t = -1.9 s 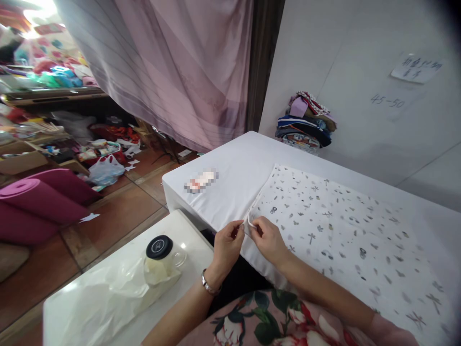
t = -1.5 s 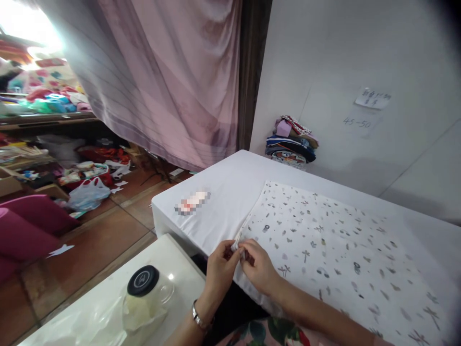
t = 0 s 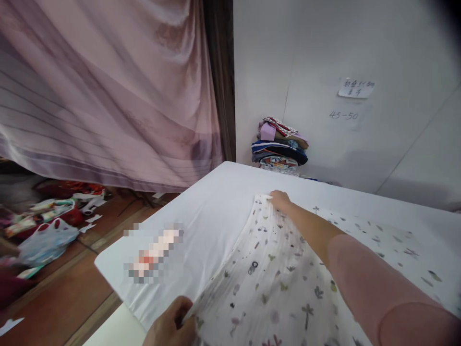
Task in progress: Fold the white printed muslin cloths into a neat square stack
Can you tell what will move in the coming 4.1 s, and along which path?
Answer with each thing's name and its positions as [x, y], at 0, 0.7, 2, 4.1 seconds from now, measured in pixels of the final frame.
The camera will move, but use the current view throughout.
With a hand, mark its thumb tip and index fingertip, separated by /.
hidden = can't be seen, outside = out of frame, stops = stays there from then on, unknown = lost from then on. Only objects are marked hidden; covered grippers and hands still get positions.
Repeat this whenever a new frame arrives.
white printed muslin cloth: [306, 264] [313, 268] [328, 278] [340, 295]
right hand: [271, 199]/[270, 196] [262, 230]/[259, 219] outside outside

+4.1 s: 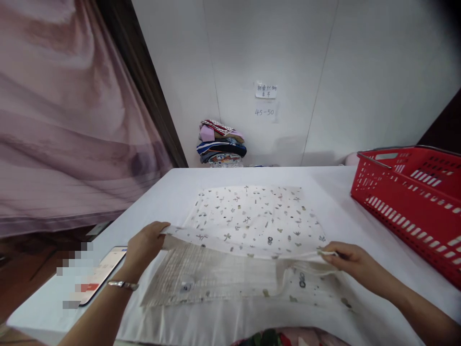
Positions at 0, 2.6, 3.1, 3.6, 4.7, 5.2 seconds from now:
white printed muslin cloth: [249, 235] [246, 240] [247, 239] [249, 242] [258, 242] [230, 214]
left hand: [160, 233]/[168, 225] [160, 278]/[154, 285] unknown
right hand: [325, 257]/[324, 264] [344, 294]/[346, 290] [350, 277]/[346, 267] [363, 258]/[360, 244] unknown

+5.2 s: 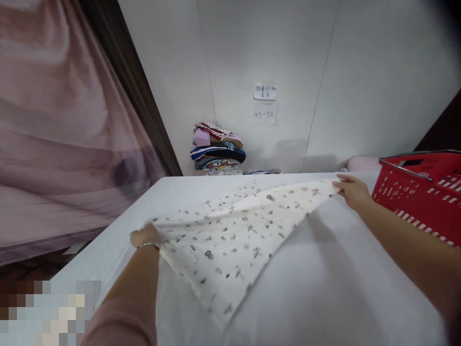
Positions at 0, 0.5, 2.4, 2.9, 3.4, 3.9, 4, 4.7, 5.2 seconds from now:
white printed muslin cloth: [230, 235] [230, 232] [270, 174] [266, 177] [258, 239] [258, 255] [257, 257] [257, 250] [257, 250]
right hand: [336, 184]/[338, 180] [278, 248]/[281, 243] [346, 130]/[348, 122] [352, 183]/[351, 174] [335, 317]/[328, 298] outside/[326, 294] outside/[328, 297] outside/[327, 298] outside/[326, 299]

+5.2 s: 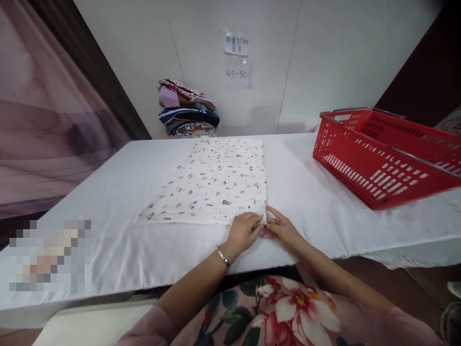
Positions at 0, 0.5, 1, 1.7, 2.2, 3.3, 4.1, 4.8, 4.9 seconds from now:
left hand: [262, 226]/[264, 222] [260, 223]/[263, 223] [263, 226]/[262, 223] [262, 230]/[263, 224] [253, 221]/[256, 219] [256, 230]/[261, 228] [268, 194]/[263, 196] [261, 193]/[263, 193] [264, 192]/[262, 194]
right hand: [265, 225]/[265, 206] [265, 224]/[266, 206] [264, 224]/[265, 207] [267, 224]/[267, 207] [265, 205]/[268, 194] [268, 192]/[267, 191] stops

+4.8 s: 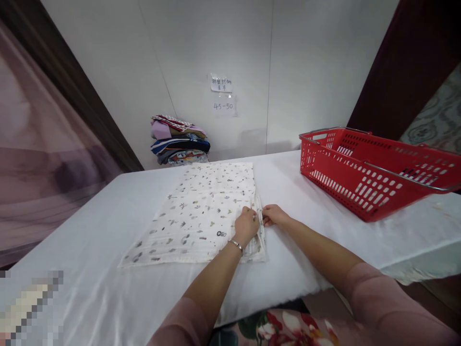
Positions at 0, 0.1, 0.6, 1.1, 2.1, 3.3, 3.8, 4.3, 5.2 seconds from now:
left hand: [255, 218]/[257, 217] [259, 216]/[256, 218] [261, 217]/[257, 219] [253, 218]/[253, 220] [263, 243]/[258, 228] [253, 242]/[252, 237] [261, 242]/[257, 248] [257, 239]/[255, 247] [260, 240]/[259, 242]
right hand: [260, 214]/[261, 214] [260, 214]/[262, 214] [261, 215]/[262, 214] [256, 221]/[259, 220] [259, 238]/[258, 236] [261, 237]/[264, 236] stops

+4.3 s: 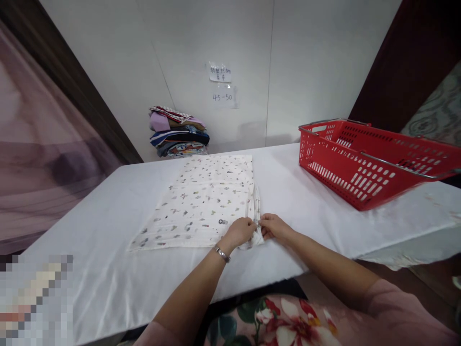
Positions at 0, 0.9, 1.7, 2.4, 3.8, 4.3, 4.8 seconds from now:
white printed muslin cloth: [208, 199] [208, 199] [209, 198] [209, 199] [200, 213] [158, 134] [211, 170]
left hand: [255, 225]/[253, 233] [257, 226]/[257, 228] [247, 226]/[252, 219] [261, 241]/[260, 228] unknown
right hand: [257, 222]/[260, 223] [259, 225]/[260, 224] [258, 223]/[261, 224] [260, 223]/[261, 223] [268, 186]/[266, 184] [247, 84]/[247, 76] [275, 166]/[274, 162]

